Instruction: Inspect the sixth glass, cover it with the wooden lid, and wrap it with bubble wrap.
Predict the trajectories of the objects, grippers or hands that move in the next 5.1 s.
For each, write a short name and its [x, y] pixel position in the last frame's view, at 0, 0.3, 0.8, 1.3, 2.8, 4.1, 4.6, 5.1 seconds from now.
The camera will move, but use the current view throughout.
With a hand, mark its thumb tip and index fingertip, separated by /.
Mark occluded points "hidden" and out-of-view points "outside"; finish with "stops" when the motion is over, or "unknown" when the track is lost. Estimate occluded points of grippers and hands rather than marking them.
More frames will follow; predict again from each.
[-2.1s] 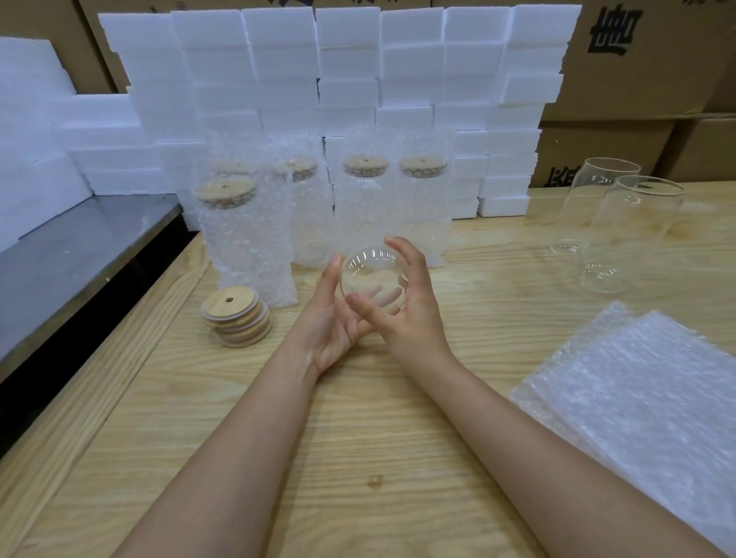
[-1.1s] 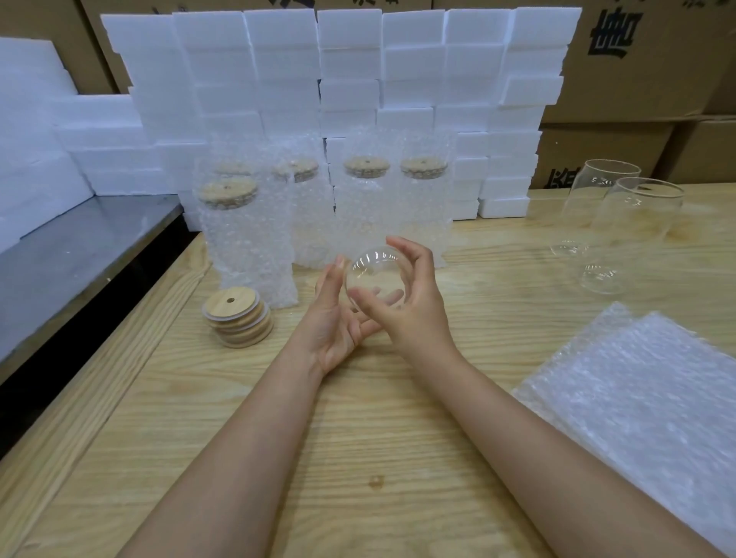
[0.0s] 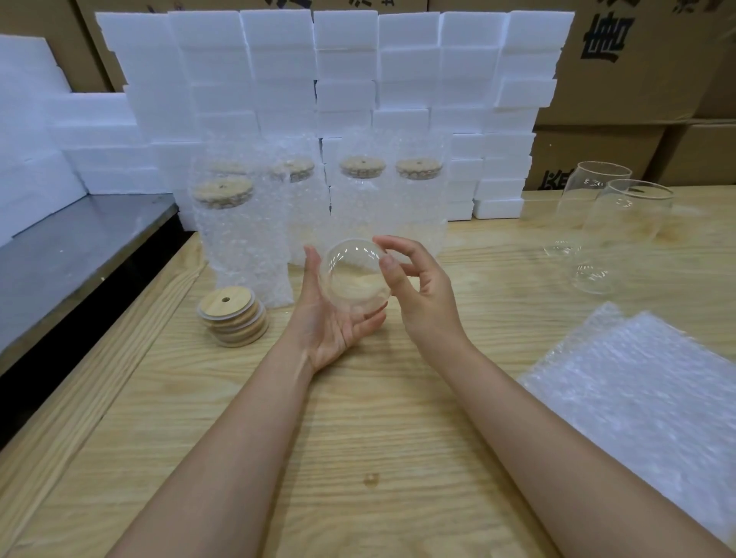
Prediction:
clear drinking glass: [355, 275] [357, 289] [370, 259] [374, 256] [368, 247] [359, 243] [370, 242] [372, 244]
left hand: [309, 244]/[380, 260] [317, 247]/[367, 253] [314, 249]/[356, 245] [364, 254]/[346, 233] [368, 266]/[370, 256] [351, 255]/[355, 253] [311, 248]/[345, 248] [360, 260]/[364, 251]
right hand: [376, 255]/[372, 239] [360, 275]/[380, 258] [357, 282]/[403, 271] [400, 271]/[389, 291] [410, 273]/[397, 282] [351, 278]/[404, 254] [393, 271]/[387, 270] [411, 276]/[373, 281]

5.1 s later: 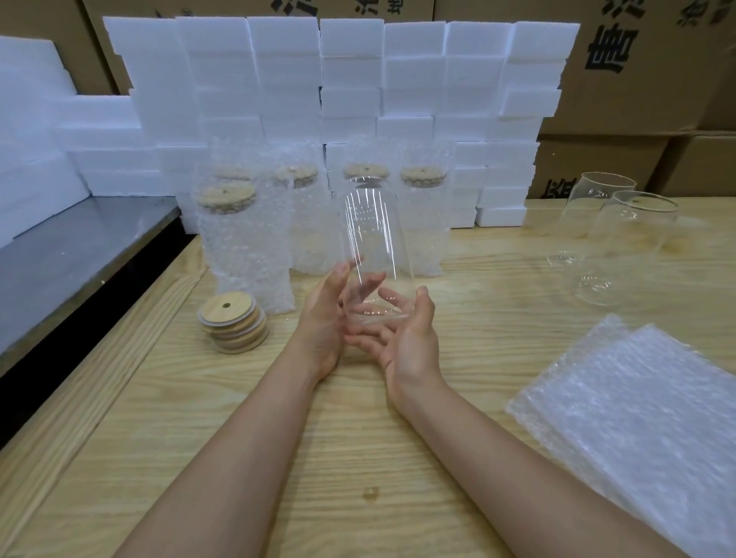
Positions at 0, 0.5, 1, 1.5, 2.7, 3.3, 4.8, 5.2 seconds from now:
clear drinking glass: [375, 252] [379, 252] [378, 252] [367, 254] [373, 257] [401, 264] [380, 272] [373, 287]
left hand: [364, 269]/[367, 259] [377, 276]/[362, 259] [364, 259]/[368, 263] [358, 265]/[367, 260] [376, 274]/[356, 244] [407, 309]/[375, 245] [400, 315]/[361, 248] [405, 319]/[363, 242]
right hand: [413, 285]/[375, 289] [356, 294]/[413, 265] [414, 280]/[386, 284] [407, 273]/[404, 270] [346, 317]/[392, 261] [353, 325]/[396, 265] [362, 314]/[397, 248] [377, 311]/[394, 253]

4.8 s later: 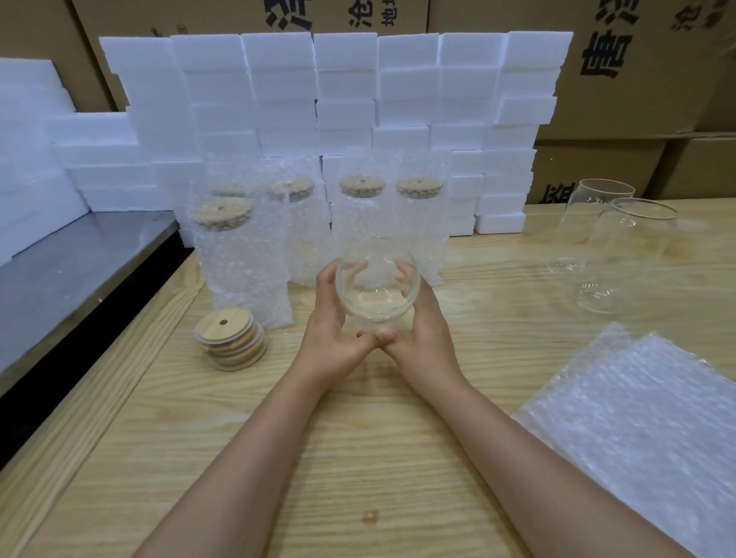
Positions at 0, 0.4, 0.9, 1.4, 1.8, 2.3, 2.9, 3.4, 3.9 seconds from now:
clear drinking glass: [377, 285] [370, 301] [391, 287] [389, 306] [374, 290] [396, 289] [389, 282] [381, 289] [380, 289]
left hand: [399, 330]/[358, 262] [403, 334]/[359, 256] [401, 330]/[364, 259] [399, 320]/[363, 261] [401, 325]/[356, 262] [404, 324]/[362, 248] [364, 292]/[350, 268] [269, 326]/[237, 299] [301, 305]/[306, 283]
right hand: [360, 328]/[394, 261] [375, 325]/[391, 267] [361, 327]/[394, 268] [372, 314]/[406, 262] [383, 326]/[404, 257] [369, 326]/[404, 268] [363, 324]/[403, 276] [356, 335]/[397, 289] [355, 332]/[397, 288]

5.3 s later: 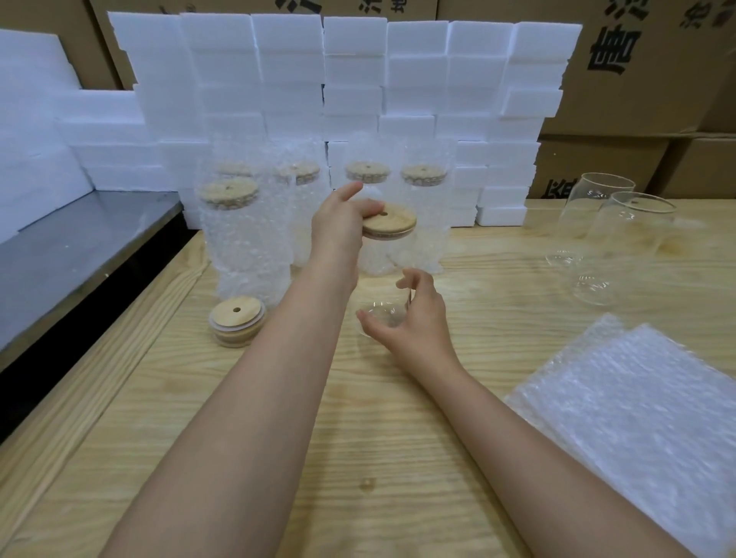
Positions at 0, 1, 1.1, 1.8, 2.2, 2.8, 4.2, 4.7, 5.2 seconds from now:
clear drinking glass: [385, 276] [363, 260] [362, 259] [361, 256] [361, 256] [361, 256] [361, 256] [361, 256] [379, 251]
round wooden lid: [389, 220] [361, 203] [361, 203] [360, 202] [360, 202] [360, 202] [360, 202] [360, 202] [383, 196]
bubble wrap bag: [650, 425] [650, 425] [638, 430] [485, 266] [431, 301] [437, 311] [437, 300] [438, 310] [448, 301]
left hand: [377, 200]/[366, 183] [362, 290]/[316, 255] [365, 288]/[315, 256] [378, 284]/[396, 292] [384, 294]/[389, 295] [410, 319]/[399, 316] [380, 286]/[390, 284] [414, 315]/[406, 292] [422, 326]/[408, 290]
right hand: [356, 312]/[399, 274] [632, 345]/[635, 344] [657, 374]/[653, 380] [501, 275]/[491, 261] [441, 349]/[426, 345] [446, 330]/[424, 297] [445, 325]/[446, 338] [361, 236]/[388, 178] [358, 227]/[392, 194]

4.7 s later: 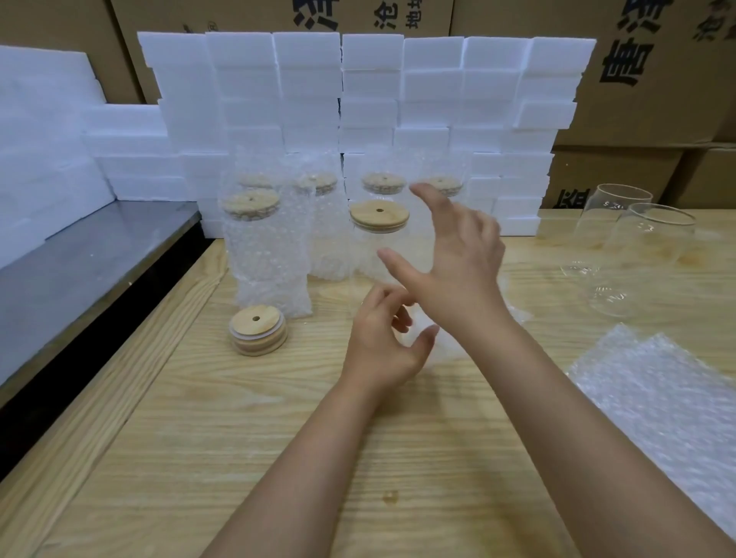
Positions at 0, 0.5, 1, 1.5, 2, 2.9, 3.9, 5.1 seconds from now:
clear drinking glass: [378, 265] [399, 262] [468, 215] [469, 230] [449, 241] [433, 255] [395, 286] [434, 270]
round wooden lid: [379, 214] [403, 208] [507, 144] [504, 164] [487, 169] [459, 182] [402, 222] [445, 204]
bubble wrap bag: [460, 322] [470, 313] [459, 314] [441, 305] [427, 288] [423, 282] [399, 277] [440, 262]
left hand: [433, 325]/[424, 302] [440, 337]/[426, 301] [425, 320]/[419, 287] [447, 313]/[408, 269] [438, 309]/[372, 236] [437, 329]/[408, 285] [396, 279]/[389, 263] [380, 260]/[357, 214]
right hand: [383, 247]/[409, 191] [378, 238]/[412, 206] [482, 181]/[524, 152] [475, 198]/[526, 163] [456, 203]/[507, 169] [431, 215]/[476, 178] [423, 237]/[412, 210] [415, 276]/[428, 238]

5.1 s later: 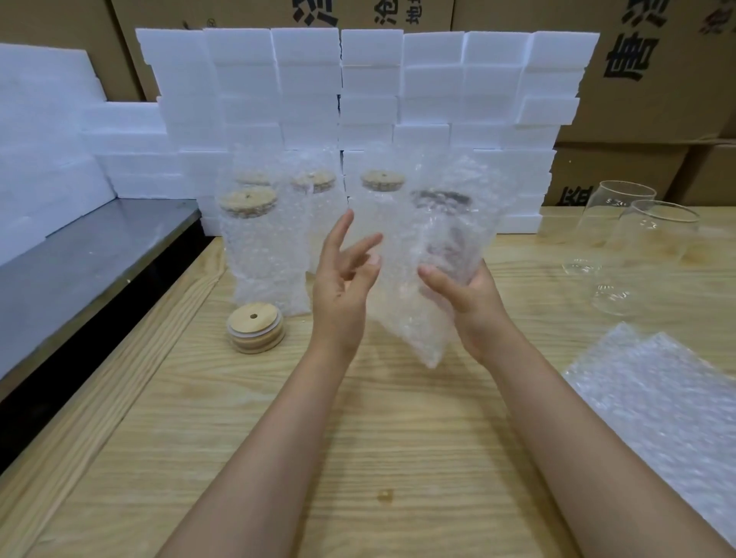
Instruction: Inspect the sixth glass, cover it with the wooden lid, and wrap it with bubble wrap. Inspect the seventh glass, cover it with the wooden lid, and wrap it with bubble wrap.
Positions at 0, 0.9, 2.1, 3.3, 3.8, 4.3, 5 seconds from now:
clear drinking glass: [431, 267] [405, 265] [339, 253] stops
round wooden lid: [443, 200] [404, 198] [338, 198] stops
bubble wrap bag: [437, 259] [407, 253] [341, 239] stops
clear drinking glass: [643, 258] [643, 258] [643, 258] [643, 258] [505, 267] [415, 290] [395, 285]
left hand: [377, 257]/[353, 211] [409, 312]/[401, 277] [308, 290]/[328, 288] [319, 292]/[338, 289] [333, 293]/[346, 293] [408, 309]/[385, 259] [421, 321]/[376, 252]
right hand: [412, 273]/[426, 235] [415, 280]/[413, 238] [311, 279]/[362, 236] [603, 254]/[693, 250] [467, 267]/[529, 249] [383, 307]/[442, 258] [376, 330]/[420, 262]

